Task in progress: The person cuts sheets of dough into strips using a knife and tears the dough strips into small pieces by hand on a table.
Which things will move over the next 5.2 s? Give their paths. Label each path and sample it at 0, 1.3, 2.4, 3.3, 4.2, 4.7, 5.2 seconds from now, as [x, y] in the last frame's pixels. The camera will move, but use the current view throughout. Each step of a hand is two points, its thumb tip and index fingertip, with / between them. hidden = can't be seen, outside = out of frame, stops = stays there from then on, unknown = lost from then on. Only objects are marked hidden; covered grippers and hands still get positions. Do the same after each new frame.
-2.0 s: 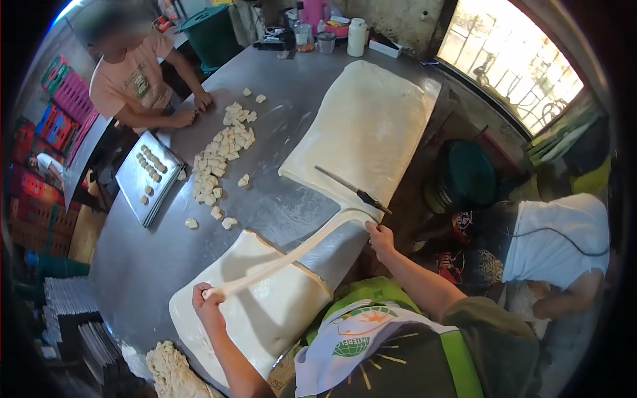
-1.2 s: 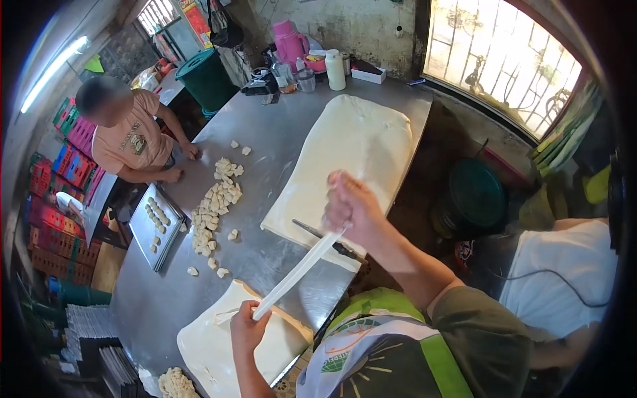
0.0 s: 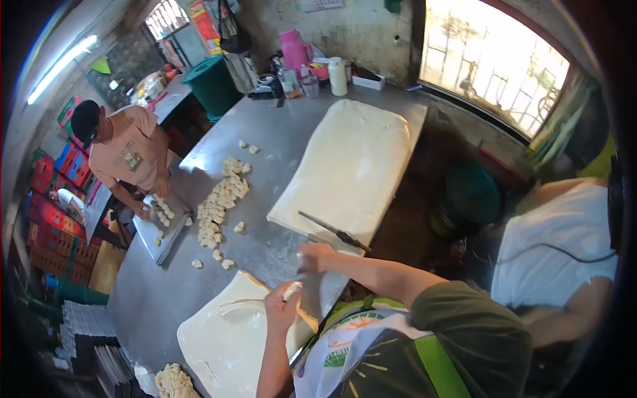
long dough strip: [261, 303] [253, 304] [256, 305] [249, 304] [245, 304] [236, 304] [243, 306]
left hand: [295, 295]/[295, 285] [293, 287]/[290, 270] [290, 289]/[284, 277] [269, 283]/[267, 274] [279, 291]/[274, 278] [263, 285]/[256, 272] [259, 278]/[253, 267]
right hand: [297, 272]/[299, 264] [296, 267]/[296, 256] [281, 272]/[284, 260] [276, 288]/[270, 273] [265, 288]/[270, 274] [261, 293]/[258, 284] [260, 283]/[261, 270]

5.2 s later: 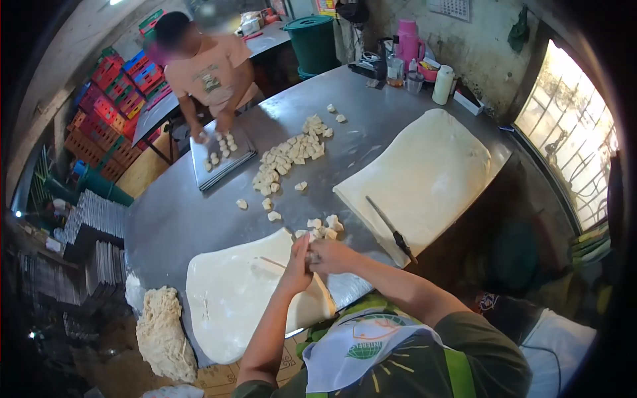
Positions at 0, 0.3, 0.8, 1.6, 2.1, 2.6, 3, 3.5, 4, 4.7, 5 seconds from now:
long dough strip: [279, 266] [280, 265] [301, 256] [323, 273] [311, 250] [318, 272] [328, 268] [320, 259] [305, 250] [345, 262] [340, 256]
left hand: [307, 245]/[306, 232] [313, 268]/[320, 255] [305, 258]/[308, 248] [323, 268]/[327, 255] [316, 254]/[318, 239] [312, 247]/[312, 231] [323, 269]/[328, 267] [321, 261]/[322, 249] [305, 257]/[302, 231] [332, 263]/[336, 258] [334, 253]/[335, 239]
right hand: [308, 250]/[313, 238] [309, 251]/[316, 239] [300, 267]/[300, 249] [318, 252]/[324, 242] [308, 256]/[310, 244] [309, 263]/[307, 247] [331, 245]/[339, 239] [311, 250]/[316, 240] [306, 260]/[301, 242] [336, 235]/[340, 223] [340, 255]/[336, 240]

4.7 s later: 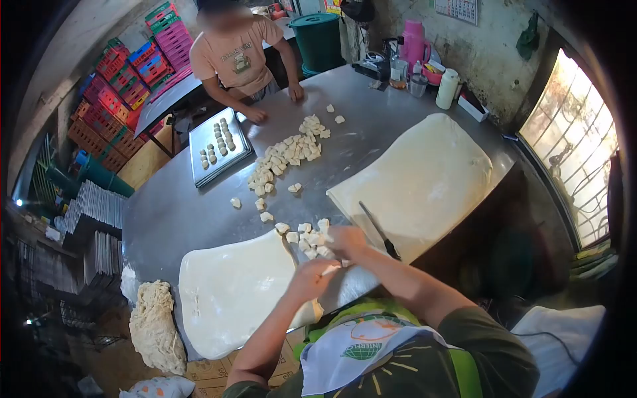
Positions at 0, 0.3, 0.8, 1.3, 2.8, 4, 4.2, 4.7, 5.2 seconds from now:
black-handled knife: [381, 233] [381, 233] [381, 233] [381, 233] [330, 277] [302, 345] [264, 298] [254, 285] [279, 304]
bunch of torn dough pieces: [310, 239] [310, 239] [310, 239] [312, 199] [319, 126] stops
small dough piece: hidden hidden [311, 270] [311, 270] [239, 275] [226, 342] stops
left hand: [319, 269]/[323, 264] [321, 259]/[322, 246] [317, 254]/[310, 247] [301, 200]/[301, 184] [252, 280]/[247, 273] [234, 352]/[227, 342] [236, 350]/[229, 342] [233, 346]/[231, 342] [229, 351]/[226, 344]
right hand: [325, 241]/[329, 229] [325, 263]/[322, 248] [337, 261]/[338, 231] [313, 208]/[316, 181] [338, 305]/[335, 288] [309, 368]/[304, 349] [276, 318]/[264, 299] [264, 307]/[258, 288] [291, 329]/[281, 311]

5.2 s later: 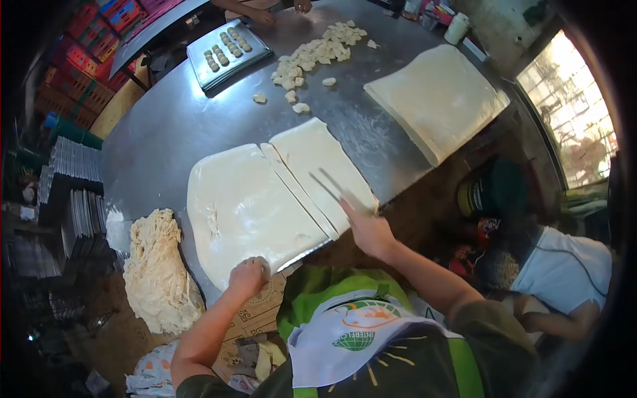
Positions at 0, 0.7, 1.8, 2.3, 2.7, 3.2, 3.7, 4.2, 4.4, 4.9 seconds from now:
black-handled knife: [338, 194] [352, 229] [297, 146] [383, 253] [316, 146] [354, 196] [348, 190] [394, 193] [347, 165] [346, 171]
small dough piece: [268, 264] [263, 264] [265, 263] [262, 263] [272, 255] [310, 224] [318, 222] [325, 221] [300, 229] [304, 220]
left hand: [268, 276]/[263, 268] [272, 276]/[260, 263] [275, 272]/[261, 260] [272, 271]/[261, 261] [285, 260]/[270, 253] [320, 231]/[310, 220] [358, 214]/[358, 204] [337, 222]/[330, 218] [314, 228]/[309, 225] [316, 221]/[310, 217]
right hand: [356, 223]/[345, 200] [372, 261]/[359, 236] [313, 159]/[301, 138] [403, 281]/[394, 260] [332, 165]/[322, 141] [374, 223]/[362, 200] [377, 229]/[365, 203] [401, 232]/[400, 207] [367, 193]/[357, 165] [367, 200]/[355, 175]

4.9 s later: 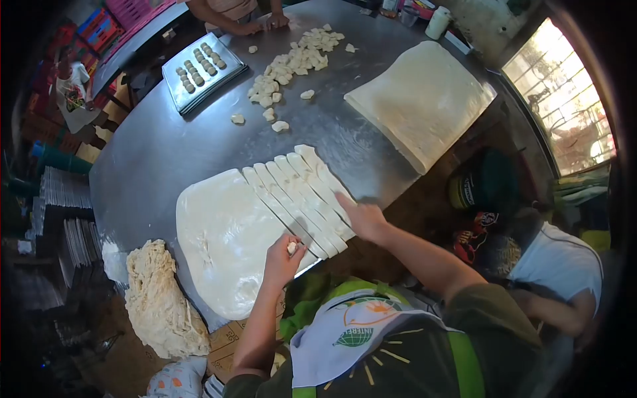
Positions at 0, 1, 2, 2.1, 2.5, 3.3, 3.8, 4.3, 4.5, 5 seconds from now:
black-handled knife: [330, 189] [379, 218] [263, 220] stops
small dough piece: [292, 247] [329, 247] hidden hidden hidden hidden hidden hidden hidden hidden
long dough strip: [326, 181] [326, 181] [335, 184] [335, 188] [363, 172] [337, 178] [337, 178] [337, 178] [337, 178] [342, 149]
long dough strip: [320, 192] [320, 192] [320, 192] [320, 192] [349, 182] [326, 190] stops
left hand: [303, 247]/[298, 244] [342, 247]/[336, 249] [318, 220]/[312, 202] [333, 213]/[319, 198] [351, 189]/[329, 178] [339, 239]/[320, 229] [310, 249]/[290, 241] [316, 237]/[300, 226] [322, 214]/[307, 205] [329, 145]/[323, 137]
right hand: [354, 219]/[340, 194] [388, 247]/[393, 223] [297, 160]/[301, 151] [311, 165]/[314, 155] [393, 148]/[399, 135] outside outside [251, 209]/[226, 180] [311, 113]/[311, 105] [378, 147]/[376, 138]

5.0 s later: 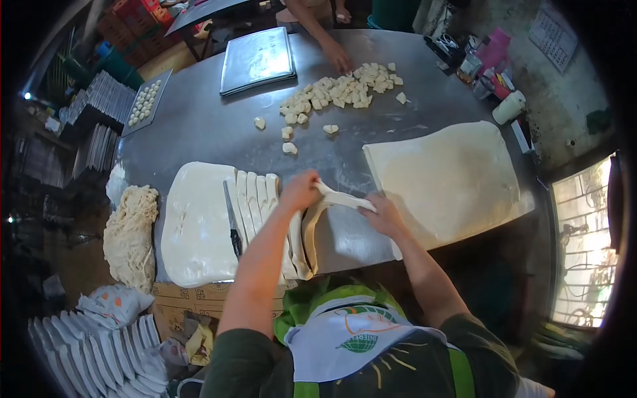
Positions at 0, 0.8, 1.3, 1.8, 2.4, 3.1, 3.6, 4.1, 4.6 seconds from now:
long dough strip: [331, 197] [403, 255] [293, 243] [269, 221] [281, 216] [286, 217] [290, 212] [282, 218] [309, 211]
left hand: [317, 188]/[317, 178] [367, 272]/[372, 249] [348, 249]/[353, 219] [309, 221]/[295, 176] [323, 251]/[328, 242] [325, 246]/[333, 230] [316, 218]/[325, 202] [325, 211]/[328, 197] [317, 217]/[324, 204]
right hand: [360, 213]/[365, 203] [449, 212]/[465, 213] [321, 258]/[329, 253] [305, 217]/[303, 202] [326, 221]/[335, 212] [330, 219]/[333, 209] [308, 224]/[314, 211] [316, 223]/[319, 208] [330, 211]/[337, 202]

